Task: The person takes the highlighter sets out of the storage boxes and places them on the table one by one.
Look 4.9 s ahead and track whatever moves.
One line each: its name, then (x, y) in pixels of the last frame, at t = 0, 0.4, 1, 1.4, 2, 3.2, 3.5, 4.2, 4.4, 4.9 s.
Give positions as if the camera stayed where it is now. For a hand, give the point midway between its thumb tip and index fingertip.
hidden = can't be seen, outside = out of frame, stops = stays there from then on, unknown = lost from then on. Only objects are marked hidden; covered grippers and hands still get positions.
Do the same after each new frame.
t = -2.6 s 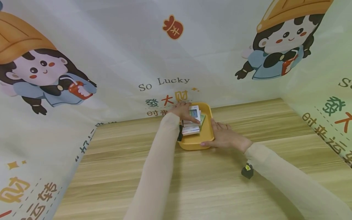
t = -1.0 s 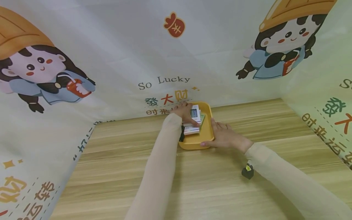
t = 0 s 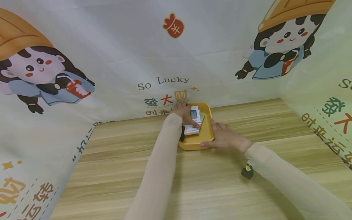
white highlighter set box: (191, 115) (191, 115) (191, 115) (190, 114) (188, 114) (179, 117) (177, 118) (172, 121) (172, 121) (171, 124)

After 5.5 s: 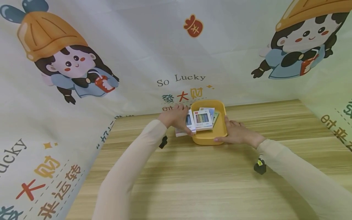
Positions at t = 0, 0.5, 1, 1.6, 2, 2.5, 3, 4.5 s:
white highlighter set box: (185, 122) (185, 127) (186, 131) (186, 135) (187, 139) (187, 144) (190, 150) (201, 164)
left hand: (185, 120) (186, 125) (188, 129) (189, 133) (189, 137) (190, 141) (193, 148) (203, 159)

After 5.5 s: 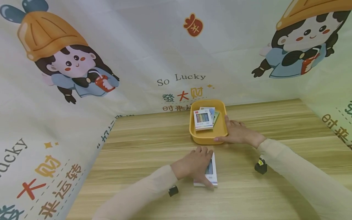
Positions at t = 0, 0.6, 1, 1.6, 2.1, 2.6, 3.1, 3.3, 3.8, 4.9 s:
left hand: (206, 164) (207, 166) (208, 166) (207, 161) (202, 154) (194, 144) (194, 135) (194, 133) (196, 125) (199, 116)

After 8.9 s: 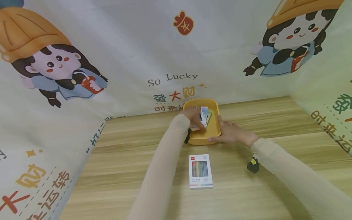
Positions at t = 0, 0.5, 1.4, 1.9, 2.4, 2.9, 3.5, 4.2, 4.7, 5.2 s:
white highlighter set box: (196, 118) (195, 118) (190, 119) (188, 121) (184, 125) (181, 130) (177, 136) (172, 143) (172, 149) (173, 154)
left hand: (197, 119) (196, 118) (191, 121) (189, 121) (187, 124) (184, 129) (180, 135) (176, 142) (176, 147) (177, 153)

